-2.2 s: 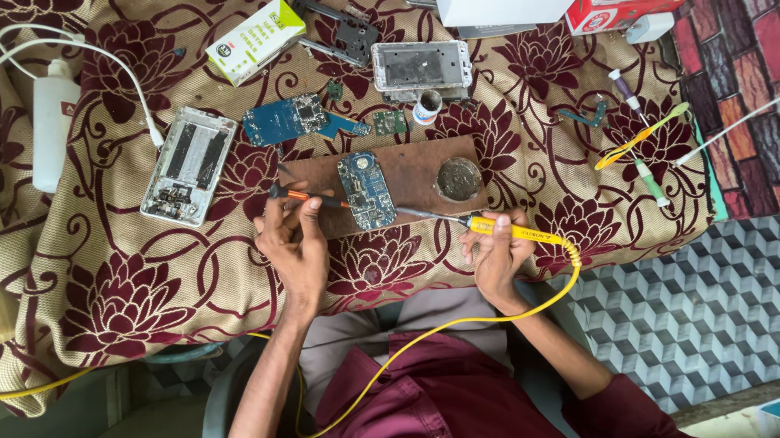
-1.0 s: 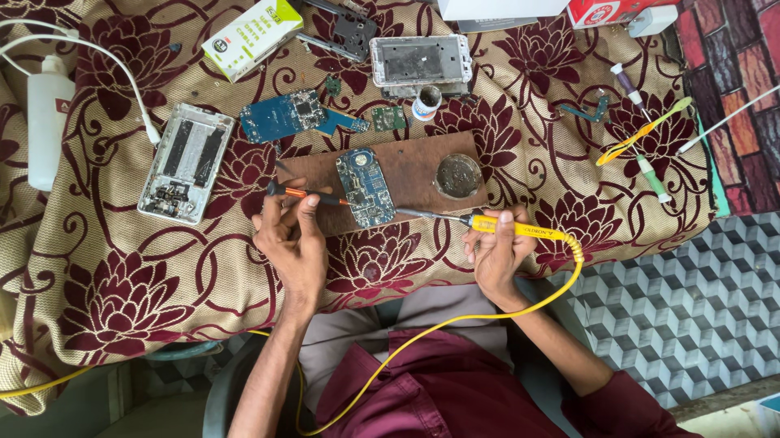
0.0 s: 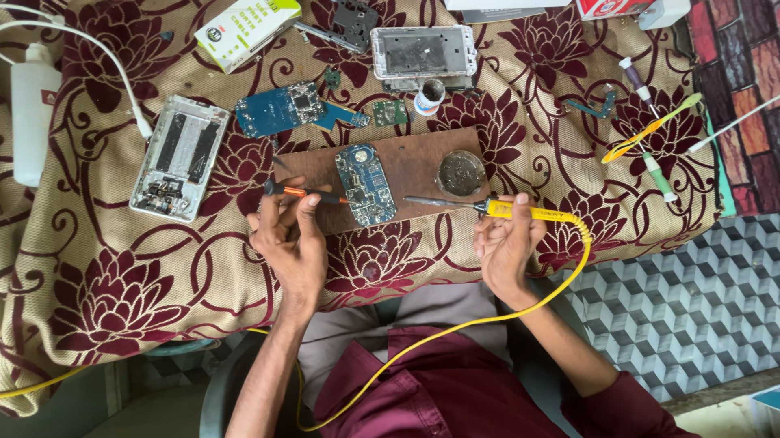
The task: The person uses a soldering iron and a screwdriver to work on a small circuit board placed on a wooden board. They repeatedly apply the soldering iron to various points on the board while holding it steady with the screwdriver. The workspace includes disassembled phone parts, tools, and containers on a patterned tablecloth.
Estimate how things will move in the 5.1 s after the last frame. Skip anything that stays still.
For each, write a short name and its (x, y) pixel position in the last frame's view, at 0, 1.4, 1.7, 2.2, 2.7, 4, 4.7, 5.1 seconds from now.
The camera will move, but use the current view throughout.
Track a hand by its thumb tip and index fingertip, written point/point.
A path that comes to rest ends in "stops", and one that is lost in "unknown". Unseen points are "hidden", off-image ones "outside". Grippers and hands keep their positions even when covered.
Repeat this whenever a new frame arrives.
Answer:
yellow soldering iron: (500, 209) (486, 221) stops
right hand: (529, 200)/(504, 201) (508, 214)/(492, 215) (507, 215)/(492, 215) (509, 214)/(492, 213) (508, 213)/(492, 214) (507, 220)/(493, 218) stops

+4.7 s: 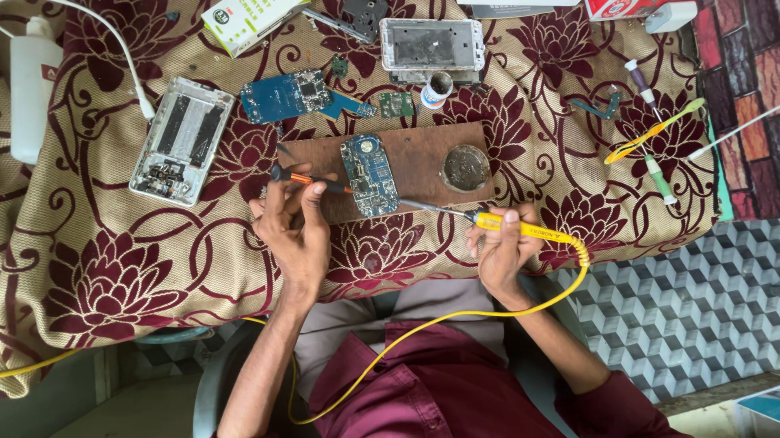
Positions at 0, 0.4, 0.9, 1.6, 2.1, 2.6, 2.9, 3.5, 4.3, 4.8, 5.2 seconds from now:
yellow soldering iron: (490, 221) (489, 220) (491, 216) (482, 223) (496, 218) (492, 216) (490, 216) (488, 215) (488, 217) (487, 217) (539, 207)
right hand: (513, 216)/(498, 215) (511, 215)/(496, 215) (514, 209)/(495, 213) (490, 224)/(478, 214) (518, 214)/(498, 207) (513, 213)/(490, 210) (509, 210)/(489, 210) (510, 211)/(488, 208) (508, 212)/(487, 210) (507, 211)/(486, 209) (566, 203)/(548, 202)

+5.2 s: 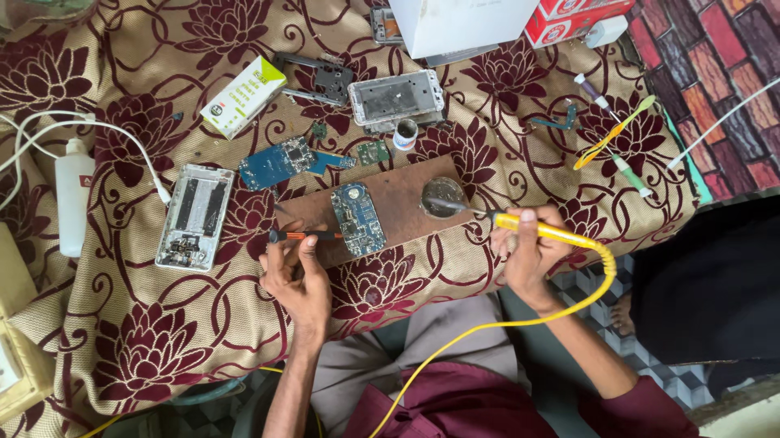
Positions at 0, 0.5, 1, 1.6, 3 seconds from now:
right hand: (530, 215)/(518, 217) (519, 203)/(511, 207) (520, 205)/(511, 210) (523, 203)/(514, 208) (533, 207)/(517, 214)

